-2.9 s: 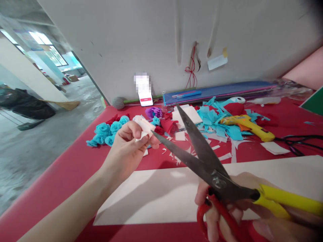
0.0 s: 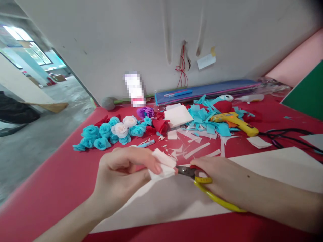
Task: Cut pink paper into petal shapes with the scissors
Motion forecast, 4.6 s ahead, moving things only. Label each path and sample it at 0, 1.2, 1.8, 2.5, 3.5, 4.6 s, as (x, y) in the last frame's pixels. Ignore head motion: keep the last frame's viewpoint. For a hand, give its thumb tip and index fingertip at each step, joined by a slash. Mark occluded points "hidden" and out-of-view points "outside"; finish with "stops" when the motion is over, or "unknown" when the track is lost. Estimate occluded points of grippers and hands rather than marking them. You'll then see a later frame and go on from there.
scissors with red and yellow handles: (191, 173) (201, 186) stops
small folded pale pink paper piece: (164, 165) (173, 186) stops
left hand: (161, 170)/(158, 172) (169, 192)/(162, 180) (168, 187)/(164, 180) (165, 188)/(161, 184) (169, 190)/(173, 195) (169, 191)/(159, 183)
right hand: (204, 175)/(199, 176) (189, 194)/(192, 194) (185, 195)/(196, 201) (192, 206)/(194, 201) (190, 202)/(186, 197) (191, 201)/(186, 202)

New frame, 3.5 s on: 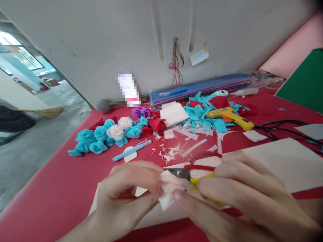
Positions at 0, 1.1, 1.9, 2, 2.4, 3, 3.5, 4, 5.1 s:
small folded pale pink paper piece: (169, 189) (168, 188) (170, 192) (170, 190) (170, 189) (167, 191) (177, 176) (180, 178) (139, 156)
light blue pen: (132, 151) (132, 151) (132, 151) (132, 151) (132, 151) (132, 151) (132, 151) (132, 151) (125, 154)
left hand: (163, 191)/(164, 198) (163, 192)/(151, 187) (164, 187)/(165, 206) (163, 187)/(164, 203) (165, 188)/(164, 192) (165, 187)/(157, 179) (186, 180)/(177, 177) (184, 180)/(185, 199) (124, 160)/(127, 160)
right hand: (185, 202)/(179, 198) (186, 202)/(179, 204) (194, 192)/(176, 192) (191, 192)/(178, 191) (191, 194)/(181, 198) (188, 193)/(173, 196) (180, 177)/(179, 180) (183, 177)/(184, 183) (135, 154)/(140, 154)

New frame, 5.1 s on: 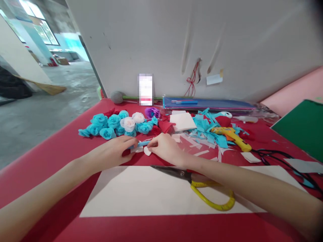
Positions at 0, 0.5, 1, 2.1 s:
left hand: (133, 151)/(135, 151) (132, 150)/(137, 150) (134, 145)/(136, 144) (132, 154)/(138, 151)

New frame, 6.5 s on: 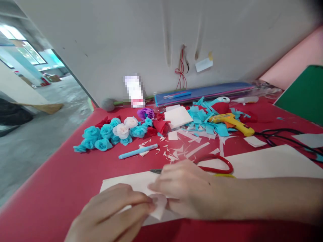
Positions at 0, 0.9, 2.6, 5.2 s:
small folded pale pink paper piece: (158, 205) (144, 151) stops
light blue pen: (138, 151) (133, 144) (134, 154) (133, 159)
pale pink petal-shaped paper stack: (154, 202) (129, 153) (132, 153) (132, 153)
large folded pale pink paper rectangle: (178, 117) (178, 117) (178, 117) (180, 127)
left hand: (139, 213)/(152, 212) (122, 162)/(130, 160) (127, 161)/(130, 149) (166, 163)/(173, 156)
right hand: (163, 198)/(154, 194) (149, 147)/(152, 145) (154, 146)/(155, 147) (189, 113)/(182, 125)

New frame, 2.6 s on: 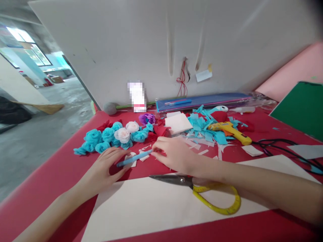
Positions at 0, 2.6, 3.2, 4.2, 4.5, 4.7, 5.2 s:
light blue pen: (135, 158) (128, 163) stops
large folded pale pink paper rectangle: (178, 124) (181, 133) (183, 148) (181, 154) (186, 170) (183, 158) (175, 148)
left hand: (128, 165)/(131, 154) (167, 169)/(173, 162) (177, 150)/(164, 143) (183, 163)/(173, 131) (184, 170)/(175, 131) (177, 151)/(176, 139) (165, 146)/(165, 157)
right hand: (155, 152)/(156, 152) (190, 121)/(183, 132) (194, 156)/(183, 148) (193, 188)/(190, 185) (192, 155)/(199, 174) (196, 147)/(196, 162) (197, 145)/(195, 159)

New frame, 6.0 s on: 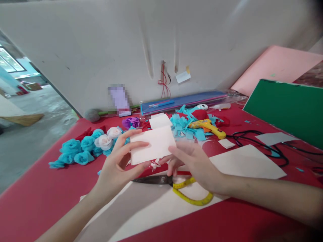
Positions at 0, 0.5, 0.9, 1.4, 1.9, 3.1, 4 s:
scissors with red and yellow handles: (171, 180) (171, 180) (171, 180) (166, 189) (166, 196) stops
large folded pale pink paper rectangle: (152, 145) (145, 147) (143, 146) (118, 137) (159, 159) (160, 159) (157, 164)
left hand: (150, 159)/(150, 145) (144, 148)/(146, 151) (143, 148)/(143, 152) (122, 137)/(120, 137) (151, 161)/(159, 148) (149, 153)/(153, 152) (142, 157)/(145, 166)
right hand: (168, 146)/(165, 157) (164, 168)/(167, 171) (187, 190)/(175, 184) (181, 202)/(176, 194) (165, 157)/(160, 160) (158, 158)/(158, 158) (172, 154)/(158, 164)

